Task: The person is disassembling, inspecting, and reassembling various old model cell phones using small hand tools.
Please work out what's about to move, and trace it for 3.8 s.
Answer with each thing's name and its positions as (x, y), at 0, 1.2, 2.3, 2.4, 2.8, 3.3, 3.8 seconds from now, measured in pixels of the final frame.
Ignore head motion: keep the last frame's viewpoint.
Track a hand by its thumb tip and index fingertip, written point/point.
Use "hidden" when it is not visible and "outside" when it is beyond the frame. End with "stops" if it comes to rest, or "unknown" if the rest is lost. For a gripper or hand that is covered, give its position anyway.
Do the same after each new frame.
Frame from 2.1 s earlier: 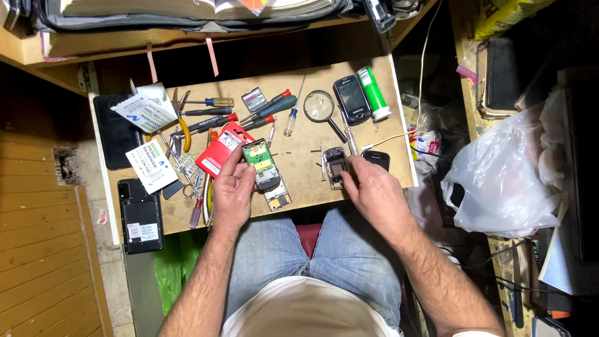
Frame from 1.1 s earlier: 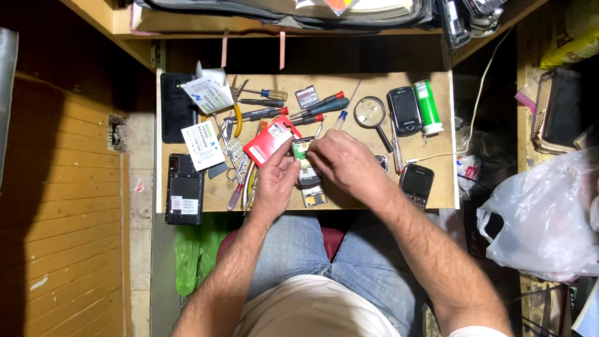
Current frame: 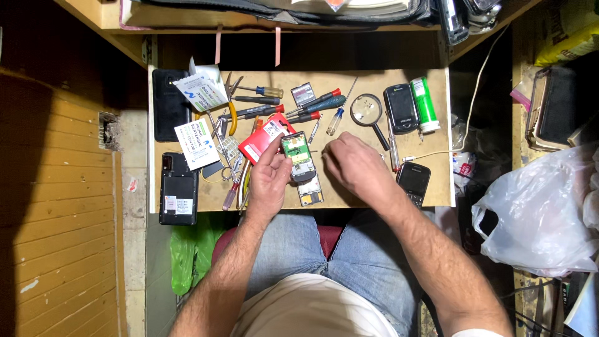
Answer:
black phone front housing with screen window: hidden hidden (375, 176) (374, 175) (371, 176) (363, 170) (339, 161)
right hand: (327, 159)/(331, 154) (354, 170)/(358, 169) (373, 200)/(373, 155) (372, 196)/(372, 156) (373, 190)/(375, 157) (369, 165)/(370, 154) (350, 151)/(351, 140)

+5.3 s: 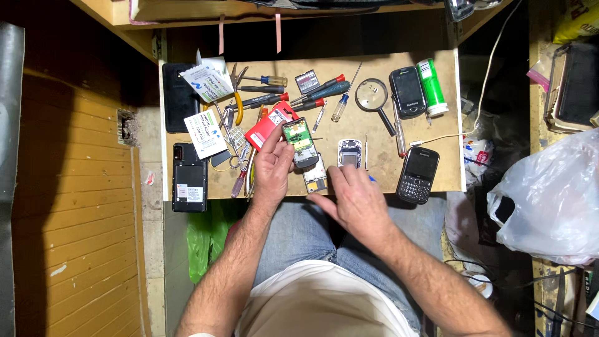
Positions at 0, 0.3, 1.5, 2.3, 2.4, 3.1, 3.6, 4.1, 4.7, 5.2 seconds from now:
black LG phone back cover: (315, 178) (316, 170) (334, 148) (307, 141) stops
left hand: (289, 148)/(281, 126) (290, 148)/(283, 124) (292, 149)/(286, 125) (295, 148)/(290, 122) (294, 148)/(289, 122) (294, 147)/(290, 121) (295, 148)/(291, 123) (296, 148)/(294, 125) (298, 151)/(297, 127) (297, 148)/(299, 127)
right hand: (313, 194)/(330, 170) (308, 184)/(333, 169) (342, 152)/(336, 145) (315, 141)/(320, 139) (315, 141)/(320, 140) (318, 135)/(324, 143) (316, 136)/(324, 149) (314, 138)/(317, 135) (307, 147)/(311, 120) (310, 146)/(316, 122)

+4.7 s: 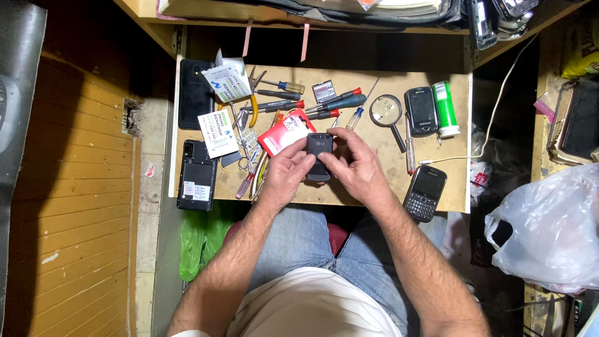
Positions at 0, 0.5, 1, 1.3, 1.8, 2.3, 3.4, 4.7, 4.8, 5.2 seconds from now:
small phone body with green circuit board: (319, 159) (319, 160) (320, 160) (321, 163) (321, 163) (323, 165) (321, 168) (332, 164) (331, 162) (340, 171)
black LG phone back cover: (320, 153) (320, 154) (321, 155) (322, 158) (322, 158) (324, 161) (321, 167) hidden hidden hidden
left hand: (313, 161)/(313, 137) (312, 158)/(315, 137) (306, 155)/(316, 137) (311, 156)/(318, 139) (316, 159)/(323, 143) (321, 160)/(325, 145) (326, 167)/(326, 154) (328, 174)/(336, 159) (323, 172)/(333, 158) (333, 176)/(345, 168)
right hand: (321, 158)/(328, 131) (324, 156)/(333, 133) (323, 157)/(331, 132) (323, 162)/(330, 136) (322, 166)/(331, 135) (330, 156)/(334, 155) (360, 210)/(356, 183) (363, 211)/(364, 186) (364, 211)/(364, 186) (361, 215)/(365, 185)

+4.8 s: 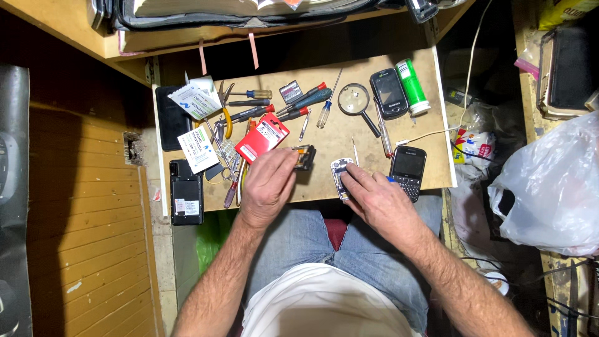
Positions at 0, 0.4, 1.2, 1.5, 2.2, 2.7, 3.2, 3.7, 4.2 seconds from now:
small phone body with green circuit board: (299, 158) (306, 166) (309, 186) (314, 196) (307, 167) (307, 166) (307, 167) (309, 166) (311, 164)
black phone front housing with screen window: (343, 177) (342, 177) hidden hidden (343, 176) (324, 160) (316, 160) (311, 165) (312, 163)
left hand: (295, 169)/(299, 154) (301, 171)/(308, 162) (314, 183)/(312, 157) (316, 202)/(321, 191) (309, 169)/(310, 155) (309, 167)/(311, 152) (299, 157)/(310, 149) (299, 159)/(309, 150) (312, 170)/(314, 151)
right hand: (346, 201)/(342, 176) (342, 205)/(340, 175) (319, 177)/(317, 177) (319, 188)/(316, 185) (358, 198)/(348, 183) (336, 148)/(332, 141) (326, 143)/(323, 138) (316, 150)/(316, 142) (316, 151)/(318, 143)

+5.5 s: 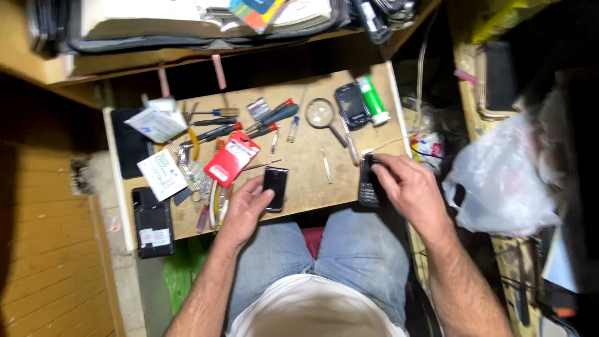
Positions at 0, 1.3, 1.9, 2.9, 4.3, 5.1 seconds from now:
small phone body with green circuit board: (274, 189) (263, 220) (247, 222) (269, 239) (257, 230) (248, 232)
black LG phone back cover: hidden (263, 221) (247, 223) (269, 239) (257, 230) (248, 232)
black QWERTY keyboard phone: (372, 182) (374, 163) (368, 175) stops
yellow rubber band: hidden outside hidden hidden (266, 229) (265, 242)
left hand: (270, 194)/(271, 175) (260, 227)/(266, 208) (240, 232)/(246, 210) (262, 250)/(270, 230) (249, 237)/(253, 216) (245, 235)/(254, 221)
right hand: (373, 166)/(371, 155) (366, 164)/(380, 142) (285, 17)/(289, 17) (280, 220)/(279, 222) (279, 243)/(281, 253) (277, 245)/(278, 256)

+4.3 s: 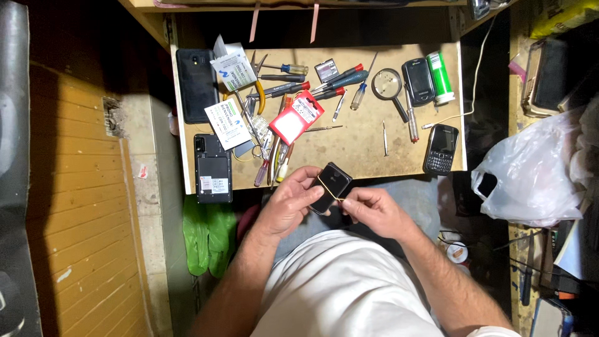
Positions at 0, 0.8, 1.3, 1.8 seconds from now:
black LG phone back cover: (329, 188) (324, 189) (338, 200) (334, 189)
yellow rubber band: (329, 190) (331, 201) (339, 202) (327, 189)
left hand: (324, 193)/(325, 175) (323, 191)/(329, 179) (335, 205)/(341, 188) (324, 206)/(332, 178)
right hand: (342, 204)/(342, 214) (345, 205)/(343, 215) (358, 184)/(358, 191) (322, 218)/(327, 214)

